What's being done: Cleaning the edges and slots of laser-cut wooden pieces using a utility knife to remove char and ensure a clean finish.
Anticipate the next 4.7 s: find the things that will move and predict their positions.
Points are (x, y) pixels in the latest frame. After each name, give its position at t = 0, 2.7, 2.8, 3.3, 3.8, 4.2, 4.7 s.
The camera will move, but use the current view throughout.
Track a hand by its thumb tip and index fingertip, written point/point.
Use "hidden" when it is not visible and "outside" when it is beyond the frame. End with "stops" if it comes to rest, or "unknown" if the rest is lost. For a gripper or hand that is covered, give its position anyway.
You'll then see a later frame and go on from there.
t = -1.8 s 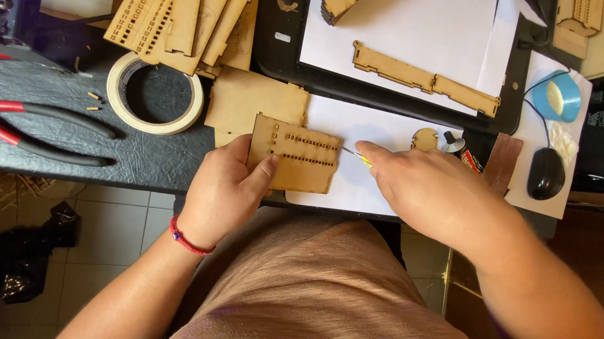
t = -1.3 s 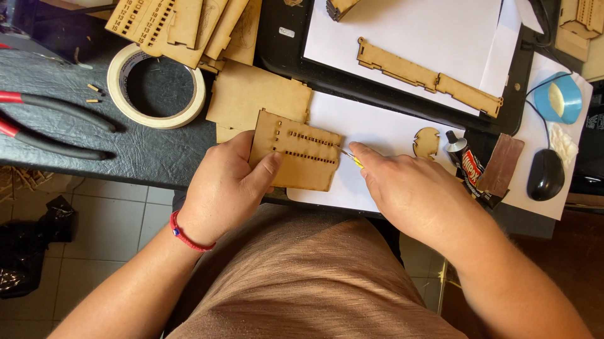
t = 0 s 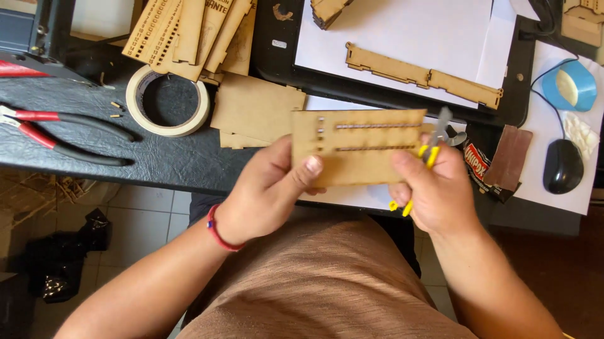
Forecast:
yellow utility knife: (428, 164) (442, 181) (438, 194) (450, 210) (456, 252) (428, 250) (392, 208)
engraved wooden panel with rows of holes: (359, 147) (408, 153) (392, 163) (384, 181) (387, 202) (367, 191) (325, 161)
left hand: (322, 161)/(328, 157) outside outside (344, 181)/(331, 176) (340, 168)/(347, 148) (325, 186)/(331, 158) (280, 181)/(286, 154)
right hand: (402, 156)/(393, 153) (416, 182)/(431, 168) (424, 178)/(444, 153) (422, 197)/(412, 190) (424, 224)/(417, 211) (415, 220)/(402, 214) (372, 193)/(358, 189)

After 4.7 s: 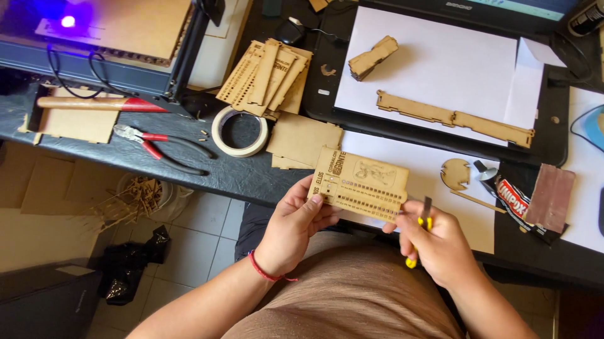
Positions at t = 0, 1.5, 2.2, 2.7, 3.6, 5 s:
yellow utility knife: (421, 232) (452, 208) (401, 200) (398, 193) (417, 202) (425, 252)
engraved wooden panel with rows of holes: (360, 186) (315, 145) stops
narrow wooden strip with slot and ring tab: (264, 73) (402, 182) (378, 191) (380, 190) (379, 191) (364, 196)
left hand: (319, 194)/(326, 175) (388, 181)/(387, 173) (367, 195)/(360, 196) (368, 196)/(362, 196) (366, 195)/(361, 195) (360, 186)/(366, 193)
right hand: (401, 216)/(390, 213) (432, 192)/(421, 184) (408, 212)/(400, 201) (413, 209)/(401, 191) (413, 205)/(410, 196) (438, 225)/(408, 224)

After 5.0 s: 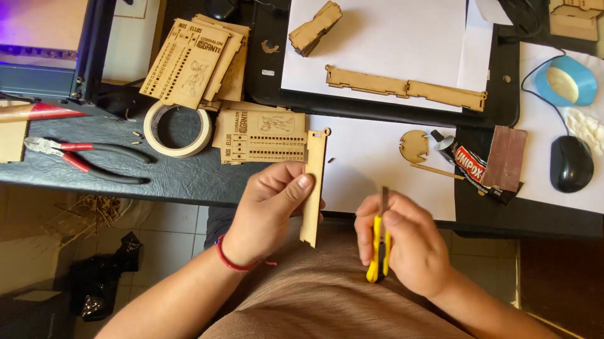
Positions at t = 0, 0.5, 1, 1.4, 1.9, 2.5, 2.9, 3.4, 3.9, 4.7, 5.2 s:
yellow utility knife: (379, 240) (360, 172) (361, 168) (358, 172) (360, 175) (339, 224) (349, 210) (376, 181) (365, 163) (330, 249) (374, 152)
narrow wooden strip with slot and ring tab: (312, 188) (331, 217) (332, 217) (334, 215) (337, 213) (333, 196) (334, 183) (342, 194) (338, 201) (330, 184) (339, 200)
left hand: (308, 178)/(316, 184) (325, 195)/(339, 212) (328, 199)/(333, 215) (331, 199)/(334, 214) (333, 191)/(342, 209) (327, 176)/(340, 190) (324, 163)/(339, 176) (337, 175)/(340, 194) (338, 179)/(356, 202) (326, 162)/(338, 188) (332, 175)/(349, 198)
right hand: (390, 211)/(361, 212) (356, 168)/(351, 160) (367, 168)/(364, 162) (365, 174)/(363, 166) (367, 181)/(367, 172) (357, 213)/(348, 209) (361, 209)/(352, 202) (376, 185)/(381, 180) (369, 165)/(366, 162) (342, 246)/(342, 237) (379, 160)/(377, 152)

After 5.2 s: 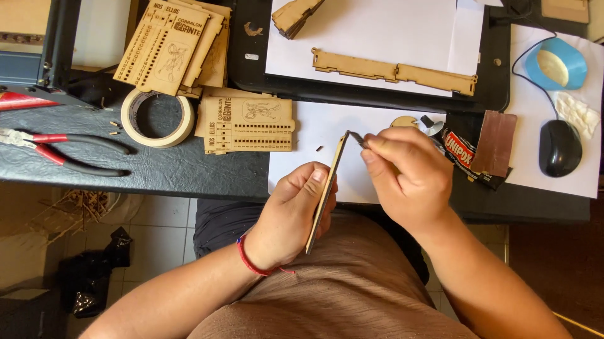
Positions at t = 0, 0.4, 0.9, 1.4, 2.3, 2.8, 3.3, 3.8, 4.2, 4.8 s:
yellow utility knife: (361, 141) (371, 203) (335, 203) (397, 219) (444, 217) (467, 235) (412, 209) (388, 230) (390, 239) (377, 232)
narrow wooden strip with slot and ring tab: (327, 192) (328, 174) (319, 132) (340, 185) (371, 181) (388, 189) (365, 192) (332, 176) (325, 163) (336, 162)
left hand: (319, 167)/(337, 189) (320, 173)/(318, 177) (310, 134)/(301, 139) (330, 192)/(332, 187) (337, 188)/(337, 159) (347, 187)/(350, 158) (370, 202)/(379, 141) (339, 165)/(338, 177) (328, 172)/(329, 155) (330, 175)/(339, 154)
right hand: (367, 149)/(364, 142) (351, 162)/(342, 148) (307, 188)/(310, 200) (376, 178)/(362, 191) (417, 182)/(420, 196) (445, 208)/(434, 198) (371, 194)/(374, 165) (382, 181)/(355, 178) (394, 217)/(373, 206) (374, 203)/(363, 186)

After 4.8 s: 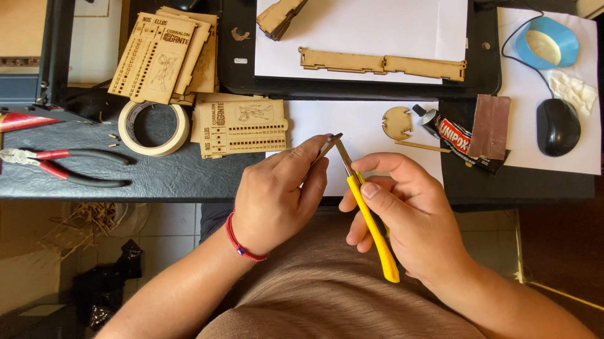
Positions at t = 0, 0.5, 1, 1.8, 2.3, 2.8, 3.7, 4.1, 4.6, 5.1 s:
yellow utility knife: (369, 217) (389, 215) (347, 230) (365, 143) (408, 153) (360, 182) (430, 40) (477, 61) (466, 66) (471, 64)
narrow wooden strip with slot and ring tab: (324, 151) (331, 143) (331, 138) (334, 171) (337, 173) (303, 172) (393, 39) (441, 64) (429, 64) (429, 64)
left hand: (320, 164)/(326, 142) (324, 157)/(331, 133) (322, 155)/(329, 128) (335, 184)/(326, 206) (338, 186)/(330, 204) (297, 178)/(323, 184) (286, 176)/(290, 169) (292, 175)/(295, 169) stops
right hand: (364, 188)/(353, 172) (377, 180)/(355, 158) (344, 196)/(341, 177) (397, 136)/(375, 133) (385, 162)/(375, 138) (325, 198)/(323, 185) (404, 59)/(410, 32) (449, 78)/(456, 56) (447, 75)/(451, 56) (450, 72)/(453, 50)

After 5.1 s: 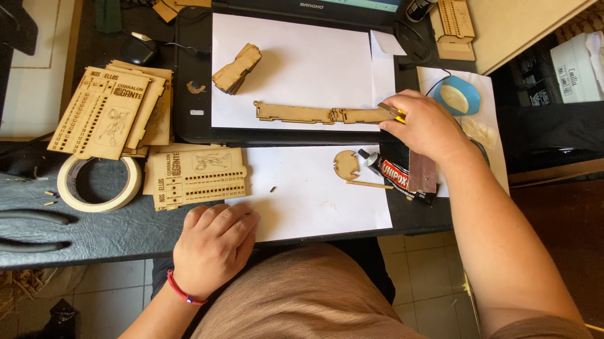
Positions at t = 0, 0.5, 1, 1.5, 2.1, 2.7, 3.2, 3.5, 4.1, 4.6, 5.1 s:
yellow utility knife: (398, 116) (446, 109) (430, 116) (373, 133) (396, 201) (399, 150) (389, 116) (329, 183) (280, 214) (331, 243) (327, 265)
narrow wooden strip with slot and ring tab: (366, 115) (440, 52) (398, 80) (344, 89) (306, 200) (373, 140) (367, 115) stops
left hand: (251, 224)/(256, 215) (252, 225)/(257, 216) (252, 225)/(257, 217) (247, 226)/(252, 219) (277, 223)/(266, 242) (263, 227)/(263, 221) (251, 244)/(252, 238) (237, 237)/(239, 233) (231, 246)/(234, 229) outside (17, 202)/(21, 187)
right hand: (383, 123)/(384, 104) (435, 71)/(435, 75) (406, 92)/(407, 91) (343, 111)/(351, 108) (347, 195)/(380, 156) (378, 155)/(374, 132) (377, 123)/(372, 100) (315, 188)/(304, 164) (258, 225)/(260, 228) (314, 229)/(296, 213) (319, 247)/(298, 242)

